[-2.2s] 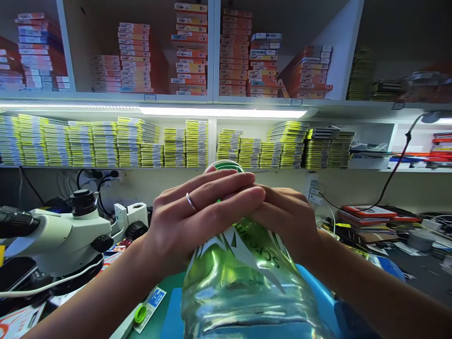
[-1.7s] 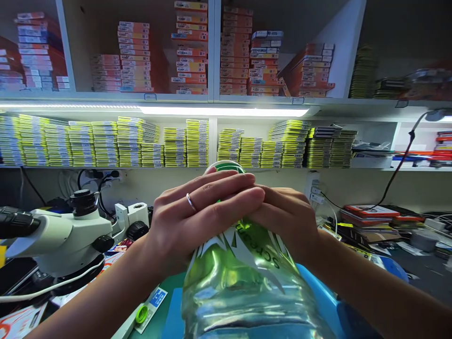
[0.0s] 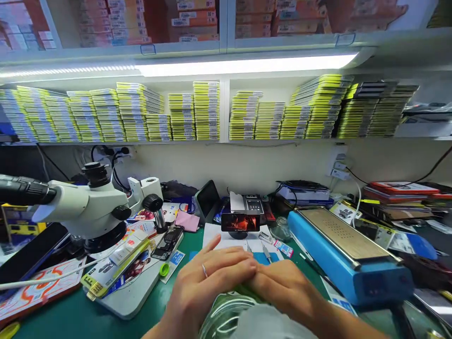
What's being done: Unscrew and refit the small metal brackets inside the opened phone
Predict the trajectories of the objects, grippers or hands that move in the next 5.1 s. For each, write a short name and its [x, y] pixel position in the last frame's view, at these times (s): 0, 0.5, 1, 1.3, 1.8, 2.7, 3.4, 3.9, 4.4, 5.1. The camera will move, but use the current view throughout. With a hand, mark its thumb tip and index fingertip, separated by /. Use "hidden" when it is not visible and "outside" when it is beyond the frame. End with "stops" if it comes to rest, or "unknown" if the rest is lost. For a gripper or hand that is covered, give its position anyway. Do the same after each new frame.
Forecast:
clear plastic bottle with green label: [237, 315] [209, 308] outside outside outside hidden [24, 306] [41, 307] stops
dark grey precision screwdriver: hidden hidden [225, 337] outside outside [290, 329] [245, 286] [233, 293] [233, 299] [231, 298]
left hand: [242, 288]/[254, 255] [196, 268]/[228, 249] [204, 267]/[206, 258] [206, 275]/[210, 251] [188, 275]/[195, 290] unknown
right hand: [242, 309]/[224, 295] [212, 335]/[210, 312] outside outside outside [281, 321]/[279, 305] [242, 276]/[239, 272] [229, 282]/[224, 281] [230, 286]/[224, 288] [232, 284]/[226, 289]

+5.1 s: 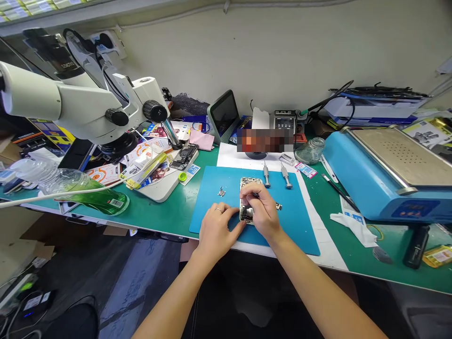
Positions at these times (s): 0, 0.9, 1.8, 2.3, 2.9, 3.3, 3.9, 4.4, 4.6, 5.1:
dark grey precision screwdriver: [246, 203] [244, 207] [244, 208] [243, 209] [241, 211] [240, 208] [246, 202] [248, 203] [247, 203] [244, 201]
right hand: [248, 194]/[242, 197] [247, 198]/[239, 201] [246, 200]/[239, 204] [245, 201]/[237, 206] [244, 202]/[235, 207] [237, 202]/[229, 199] [237, 205]/[231, 190] [240, 205]/[242, 185] [240, 207]/[239, 190] [241, 205]/[238, 189]

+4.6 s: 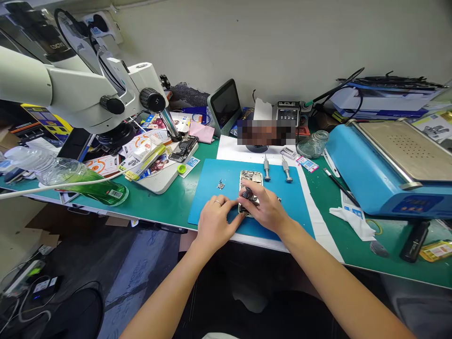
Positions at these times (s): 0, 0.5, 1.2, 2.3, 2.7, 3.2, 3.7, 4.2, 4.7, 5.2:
right hand: [239, 199]/[239, 182] [241, 197]/[238, 181] [241, 200]/[238, 183] [244, 197]/[241, 177] [245, 197]/[241, 177] [242, 198]/[242, 176] [243, 195]/[245, 174] [242, 195]/[243, 173] [242, 197]/[242, 174] [241, 200]/[239, 181]

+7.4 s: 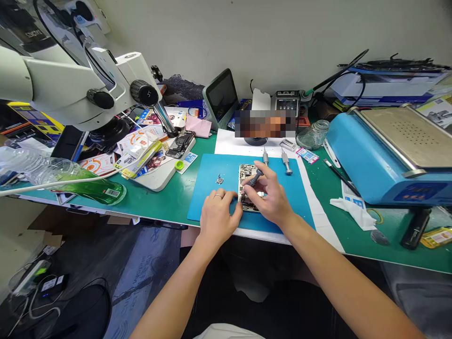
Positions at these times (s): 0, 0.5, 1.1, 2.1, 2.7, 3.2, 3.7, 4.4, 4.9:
dark grey precision screwdriver: [253, 181] [249, 185] [248, 185] [252, 183] [252, 183] [253, 183] [252, 182] [254, 182] [285, 179]
right hand: [247, 186]/[252, 161] [244, 190]/[244, 166] [243, 190]/[243, 167] [247, 188]/[249, 164] [246, 187]/[248, 164] [247, 186]/[249, 163] [248, 186]/[249, 163] [249, 185]/[251, 163] [272, 181]/[291, 159]

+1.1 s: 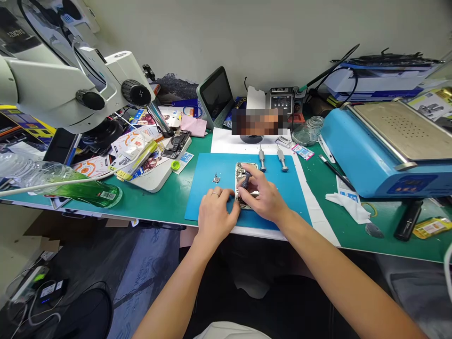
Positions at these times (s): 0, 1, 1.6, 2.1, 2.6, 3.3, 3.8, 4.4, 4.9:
dark grey precision screwdriver: [244, 183] [248, 180] [248, 180] [249, 180] [248, 180] [250, 179] [281, 175] [293, 188] [292, 192]
right hand: [240, 188]/[239, 165] [243, 185]/[244, 162] [243, 185]/[244, 162] [243, 184]/[244, 161] [244, 183]/[245, 161] [245, 183]/[247, 160] [267, 178]/[286, 155] [286, 187]/[302, 180] [284, 193]/[304, 196]

